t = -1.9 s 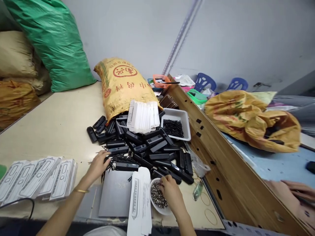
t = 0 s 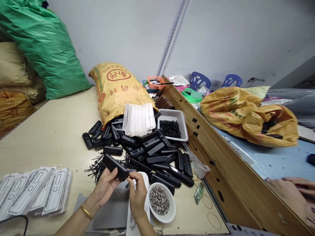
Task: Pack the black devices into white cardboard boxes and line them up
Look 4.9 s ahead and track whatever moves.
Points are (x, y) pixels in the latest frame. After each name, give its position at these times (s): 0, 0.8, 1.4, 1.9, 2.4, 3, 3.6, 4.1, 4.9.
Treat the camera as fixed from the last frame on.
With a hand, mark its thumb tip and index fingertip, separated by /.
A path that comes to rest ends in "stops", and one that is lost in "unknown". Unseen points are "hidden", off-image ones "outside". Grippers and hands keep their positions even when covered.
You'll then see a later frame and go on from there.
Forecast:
black device: (116, 167) (109, 178) (114, 159) (121, 156) (121, 156) (121, 156) (121, 156) (137, 149) (119, 169)
white cardboard box: (133, 215) (133, 215) (138, 208) (131, 196) (128, 194) (122, 197) (123, 186) (111, 167) (118, 172)
left hand: (118, 167)/(119, 162) (116, 183)/(113, 173) (118, 162)/(116, 154) (134, 184)/(143, 190) (133, 181)/(130, 160) (130, 183)/(120, 158) (122, 191)/(124, 169) (112, 174)/(109, 163) (122, 175)/(116, 158)
right hand: (131, 178)/(130, 175) (143, 178)/(142, 174) (146, 188)/(142, 181) (149, 169)/(151, 172) (140, 169)/(135, 165) (133, 162)/(131, 163) (130, 161)/(122, 161) (135, 147)/(139, 135) unknown

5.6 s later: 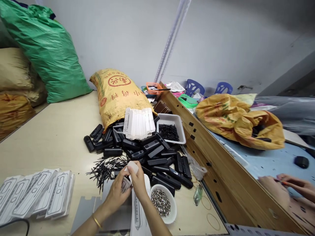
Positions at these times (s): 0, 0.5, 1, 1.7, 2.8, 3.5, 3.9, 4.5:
black device: (113, 152) (113, 152) (113, 152) (113, 152) (113, 152) (112, 165) (121, 173) (123, 172)
left hand: (128, 185)/(128, 170) (130, 180)/(122, 161) (132, 182)/(126, 163) (132, 180)/(126, 165) (82, 167)/(79, 154) (114, 159)/(113, 155) (119, 166)/(122, 164) (122, 167)/(121, 163)
right hand: (130, 167)/(130, 166) (127, 167)/(125, 166) (129, 175)/(128, 169) (130, 176)/(126, 171) (167, 202)/(162, 200) (146, 175)/(145, 173) (136, 180)/(134, 181) (140, 181)/(138, 184)

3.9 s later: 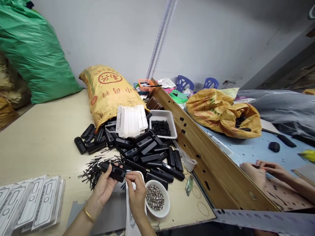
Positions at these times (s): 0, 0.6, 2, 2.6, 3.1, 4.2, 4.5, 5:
black device: (113, 172) (115, 171) hidden (105, 156) (105, 156) (108, 164) (96, 166) hidden
white cardboard box: (131, 213) (131, 213) (134, 204) (124, 189) (118, 195) (102, 171) (95, 169) (115, 170)
right hand: (128, 178)/(126, 179) (133, 179)/(130, 182) (139, 179)/(139, 178) (134, 161)/(132, 160) (123, 159)/(122, 164) (113, 158)/(109, 156) (115, 159)/(113, 161) (135, 146)/(133, 145)

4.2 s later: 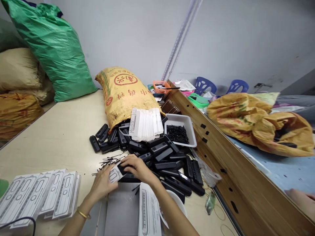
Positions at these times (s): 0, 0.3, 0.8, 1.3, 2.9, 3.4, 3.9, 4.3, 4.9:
black device: (122, 168) (109, 168) hidden hidden hidden hidden hidden hidden hidden
black device: (129, 178) (129, 178) (129, 178) (129, 178) (129, 178) (129, 178) (129, 178) (136, 177) (130, 176)
white cardboard box: (115, 174) (109, 172) (129, 176) (129, 177) (130, 182) (44, 194) (43, 191) stops
left hand: (112, 179)/(114, 164) (112, 178)/(108, 165) (129, 183)/(125, 164) (130, 184)/(125, 165) (139, 184)/(134, 171) (62, 177)/(51, 171) (81, 162)/(73, 151) (126, 180)/(130, 173) (120, 165)/(123, 164)
right hand: (127, 163)/(124, 160) (127, 163)/(126, 165) (151, 153)/(148, 152) (152, 153)/(150, 147) (133, 185)/(130, 178) (156, 177)/(154, 176) (172, 193)/(171, 197) (169, 198)/(167, 200) (150, 183)/(149, 182)

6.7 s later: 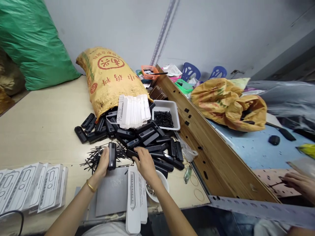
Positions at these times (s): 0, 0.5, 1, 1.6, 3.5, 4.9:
white cardboard box: (135, 198) (136, 198) (126, 194) (126, 192) (123, 191) (115, 161)
left hand: (111, 147)/(113, 147) (134, 186)/(130, 163) (128, 176)/(132, 164) (132, 171)/(129, 157) (119, 186)/(125, 179) (116, 167)/(111, 151)
right hand: (134, 157)/(133, 150) (139, 168)/(141, 167) (138, 157)/(139, 156) (133, 163)/(134, 155) (124, 158)/(120, 160) (130, 145)/(129, 139)

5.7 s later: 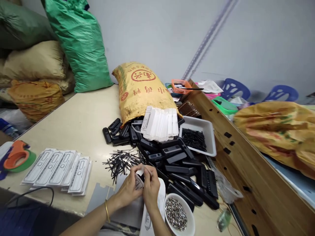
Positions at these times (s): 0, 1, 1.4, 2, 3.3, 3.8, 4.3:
black device: (121, 141) (121, 141) (123, 143) (142, 172) (138, 187) (132, 166) (134, 159)
white cardboard box: (139, 179) (69, 171) stops
white cardboard box: (149, 218) (149, 218) (149, 218) (149, 218) (149, 218) (152, 222) (145, 204)
left hand: (144, 186)/(142, 167) (87, 153)/(87, 142) (118, 147)/(120, 142) (131, 161)/(134, 159) (135, 185)/(135, 176) (133, 159)/(126, 150) (150, 189)/(155, 192)
right hand: (142, 171)/(141, 168) (166, 182)/(164, 181) (176, 208)/(174, 211) (164, 188)/(163, 188) (174, 199)/(172, 198) (157, 193)/(158, 190) (162, 180)/(165, 182)

